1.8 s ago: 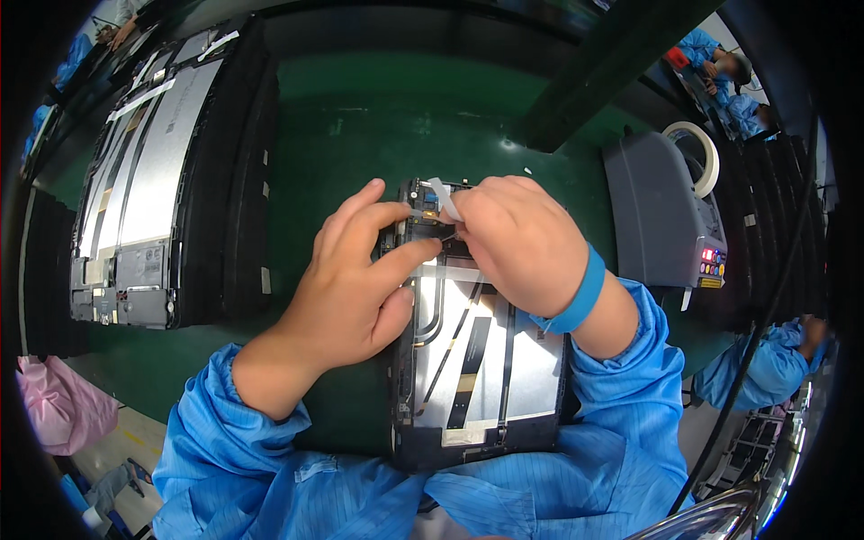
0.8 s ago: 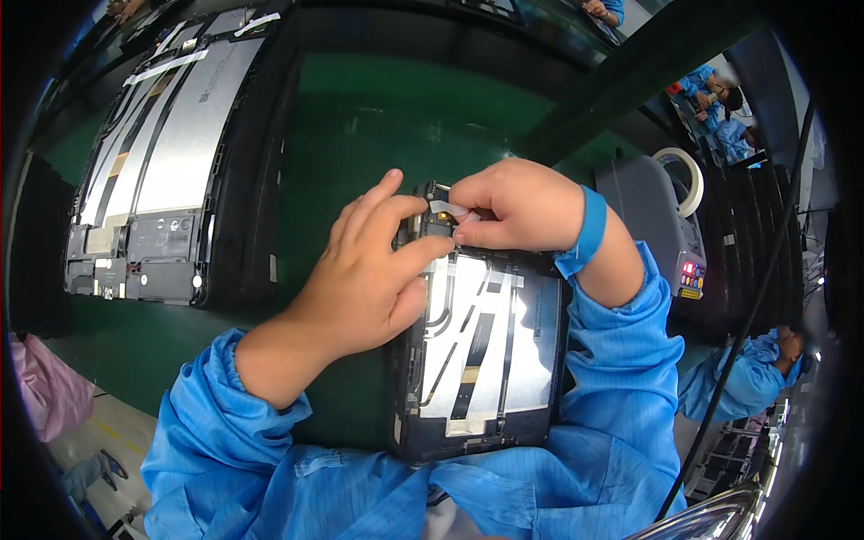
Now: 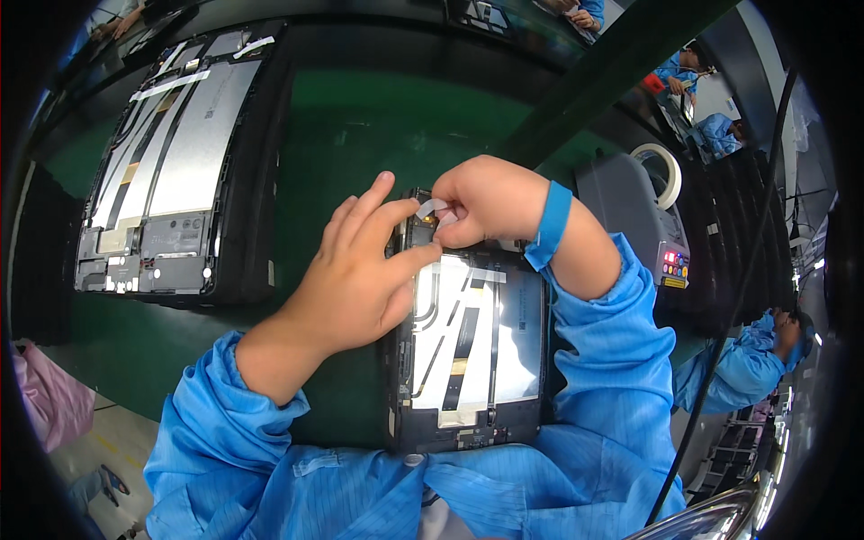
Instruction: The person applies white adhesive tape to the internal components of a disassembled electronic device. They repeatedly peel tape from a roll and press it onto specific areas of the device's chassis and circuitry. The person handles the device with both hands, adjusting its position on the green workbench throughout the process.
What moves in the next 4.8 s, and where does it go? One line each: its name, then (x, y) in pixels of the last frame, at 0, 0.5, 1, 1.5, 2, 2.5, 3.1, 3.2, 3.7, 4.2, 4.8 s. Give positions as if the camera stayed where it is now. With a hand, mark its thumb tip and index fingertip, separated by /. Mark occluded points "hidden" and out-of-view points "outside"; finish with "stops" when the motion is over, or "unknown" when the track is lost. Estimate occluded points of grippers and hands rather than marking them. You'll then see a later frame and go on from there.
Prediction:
white tape strip: (445, 220) (440, 224) (441, 234) (443, 218) (475, 195) (448, 226) (443, 239) (443, 240) (443, 237) (439, 242) (436, 233)
white tape strip: (431, 207) (449, 184) (439, 184) (441, 177) (470, 155) (459, 170) (455, 166) (456, 167) (456, 167) (443, 181) (444, 183)
left hand: (393, 281)/(429, 253) (389, 279)/(428, 249) (391, 279)/(431, 251) (398, 272)/(430, 246) (401, 272)/(432, 248) (388, 286)/(426, 257) (387, 290)/(428, 261) (387, 291)/(429, 262) (388, 292)/(430, 263) (390, 297)/(424, 268) (392, 297)/(414, 262)
right hand: (443, 235)/(456, 222) (450, 216)/(456, 218) (441, 207)/(453, 209) (445, 196)/(458, 202) (475, 177)/(485, 184) (444, 229)/(452, 198) (442, 234)/(436, 198) (441, 236)/(437, 200) (440, 238)/(440, 201) (439, 246)/(435, 212) (441, 245)/(439, 205)

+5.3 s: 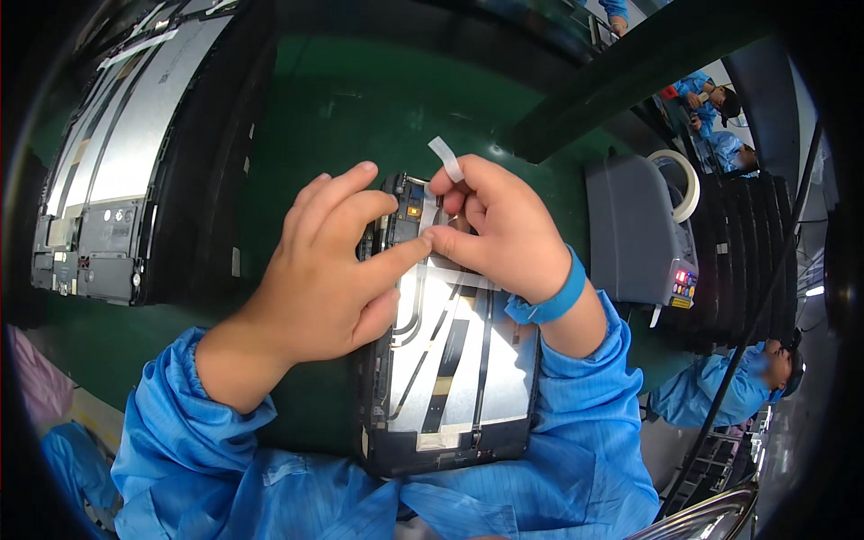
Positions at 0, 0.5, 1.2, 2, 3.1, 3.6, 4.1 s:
opened tablet chassis: (451, 331) (452, 335) (454, 336) (429, 303) (407, 352) (435, 396) (414, 391)
white tape strip: (428, 216) (430, 218) (431, 202) (406, 190) (357, 221) (341, 226) (341, 226)
white tape strip: (445, 158) (444, 178) (446, 139) (433, 129) (509, 354) (466, 424) (538, 290)
left hand: (370, 287)/(414, 248) (371, 278)/(412, 250) (374, 274)/(416, 240) (376, 267)/(405, 232) (323, 397)/(312, 307) (447, 439)/(443, 432) (507, 327)/(527, 269)
right hand: (431, 238)/(438, 195) (432, 209)/(439, 215) (427, 207)/(453, 173) (408, 191)/(435, 177) (467, 410)/(489, 338) (478, 426)/(477, 402) (548, 302)/(536, 305)

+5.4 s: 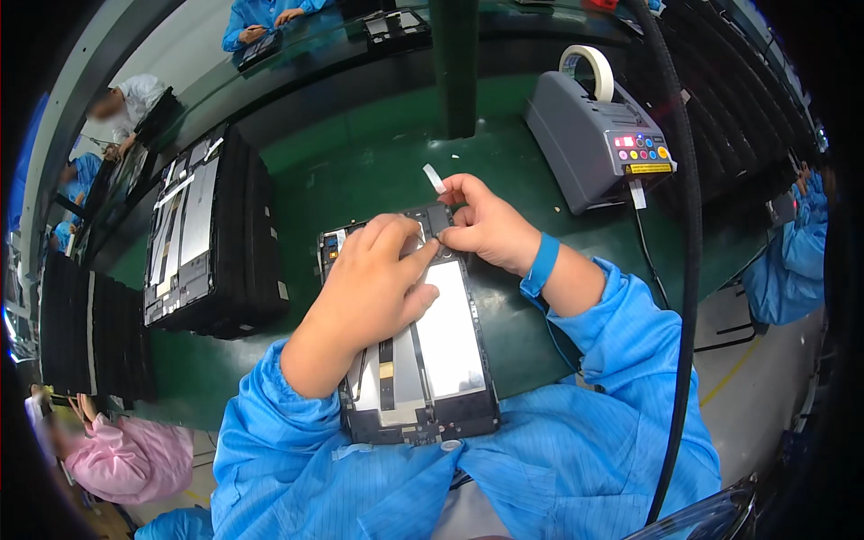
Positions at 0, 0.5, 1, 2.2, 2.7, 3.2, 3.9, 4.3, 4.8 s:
opened tablet chassis: (409, 331) (413, 331) (414, 329) (359, 310) (177, 210) (180, 227) stops
white tape strip: (342, 242) hidden hidden (278, 196) hidden hidden hidden hidden hidden
white tape strip: (435, 178) (445, 234) (446, 241) (419, 172) (218, 127) hidden hidden (215, 129) (215, 129)
left hand: (425, 286)/(434, 247) (418, 271)/(428, 241) (421, 258)/(431, 236) (373, 482)/(276, 333) (153, 302)/(139, 213) (280, 419)/(279, 392) (417, 352)/(422, 344) (426, 367)/(421, 337) (384, 328)/(388, 313)
right hand: (439, 239)/(437, 192) (449, 234)/(459, 236) (448, 237)/(461, 234) (464, 389)/(477, 266) (200, 198)/(226, 177) (663, 200)/(663, 188) (645, 189)/(632, 199) (453, 350)/(460, 348) (420, 316)/(424, 304)

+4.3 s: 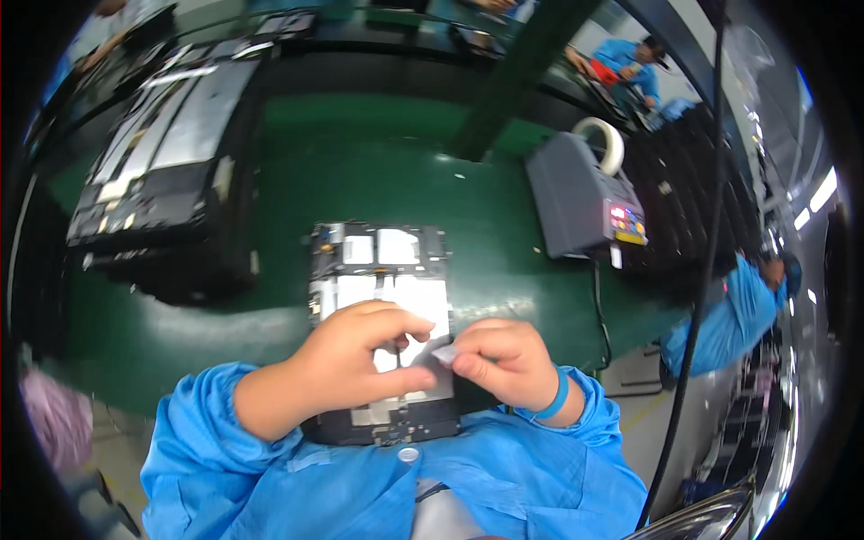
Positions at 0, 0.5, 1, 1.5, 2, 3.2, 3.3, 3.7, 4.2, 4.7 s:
opened tablet chassis: (381, 324) (381, 324) (385, 343) (383, 342) (381, 341) (381, 336) stops
white tape strip: hidden (408, 319) (319, 282) (353, 285) (348, 284) (360, 286) stops
white tape strip: hidden (455, 326) (313, 206) (289, 219) (273, 240) (303, 217) (303, 218) stops
white tape strip: hidden (443, 296) (350, 204) (315, 203) (305, 234) (329, 199) (329, 201) stops
left hand: (424, 373)/(422, 343) (393, 327)/(398, 313) (326, 292)/(319, 265) (328, 297)/(321, 281) (326, 296)/(310, 258) (323, 295)/(315, 281) (322, 299)/(319, 284) (318, 299)/(324, 282) (320, 308)/(314, 302) (319, 296)/(323, 269)
right hand: (454, 359)/(455, 358) (431, 322)/(437, 311) (353, 275)/(341, 219) (337, 244)/(317, 216) (334, 257)/(301, 236) (342, 254)/(330, 219) (342, 255)/(330, 220) (339, 254)/(328, 222) (343, 254)/(335, 223) (348, 254)/(334, 228)

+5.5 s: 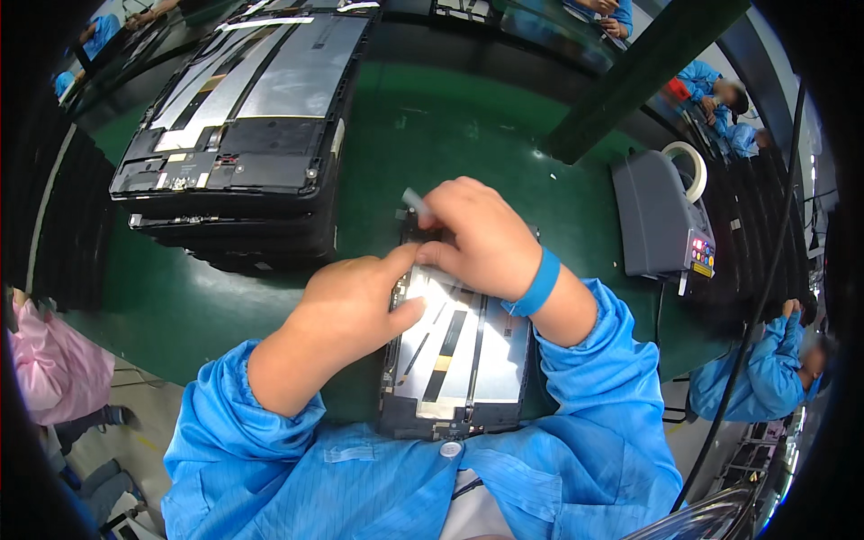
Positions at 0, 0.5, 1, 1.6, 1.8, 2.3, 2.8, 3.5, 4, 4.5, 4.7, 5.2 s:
opened tablet chassis: (459, 328) (456, 324) (455, 325) (453, 327) (452, 328) (458, 328) (478, 324) (454, 329) stops
white tape strip: (422, 231) (438, 247) (442, 236) (434, 245) (432, 251) (438, 215) (434, 229) stops
white tape strip: (416, 202) (450, 207) (446, 202) (439, 216) (443, 227) (443, 235) (502, 236) (568, 239) (515, 198) (514, 265) stops
left hand: (414, 304)/(408, 259) (416, 304)/(414, 253) (418, 306)/(418, 253) (416, 305)/(417, 253) (416, 306)/(418, 253) (415, 299)/(420, 254) (483, 384)/(480, 360) (525, 279)/(533, 251) (494, 279)/(508, 261) (489, 277)/(506, 253) (488, 271)/(504, 250) (501, 268)/(502, 250)
right hand: (424, 251)/(427, 234) (442, 234)/(447, 235) (443, 220)/(454, 221) (466, 238)/(435, 228) (474, 246)/(440, 238) (463, 260)/(443, 245) (495, 375)/(489, 362) (576, 253)/(568, 253) (514, 251)/(521, 210) (530, 259)/(531, 260) (521, 255)/(526, 258) (518, 260)/(527, 259)

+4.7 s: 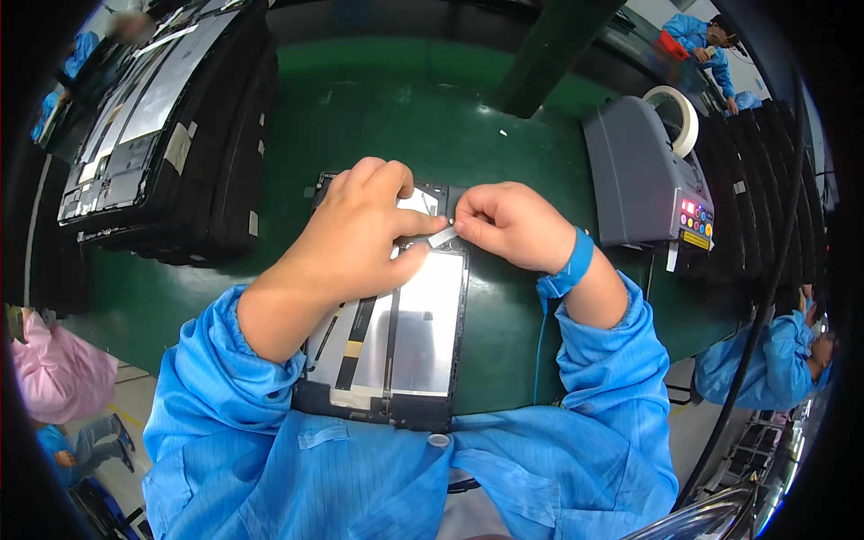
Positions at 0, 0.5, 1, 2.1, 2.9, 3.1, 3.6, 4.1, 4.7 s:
opened tablet chassis: (385, 306) (389, 306) (387, 303) (165, 61) (147, 99) (149, 98) (160, 85) (172, 82) (185, 70)
white tape strip: (330, 262) (330, 262) (330, 262) (185, 13) (164, 28) (165, 25) (173, 18) (183, 17) (196, 6)
white tape strip: (441, 236) (448, 233) (454, 230) outside outside outside outside outside outside
left hand: (412, 246)/(433, 221) (432, 241)/(434, 221) (355, 398)/(324, 285) unknown
right hand: (456, 226)/(466, 229) (457, 231)/(471, 229) (466, 324)/(491, 270) outside/(235, 21) (226, 9)/(199, 49) (242, 18)/(209, 61) (249, 36)/(222, 63) (250, 62)/(215, 86) (268, 75)/(235, 92)

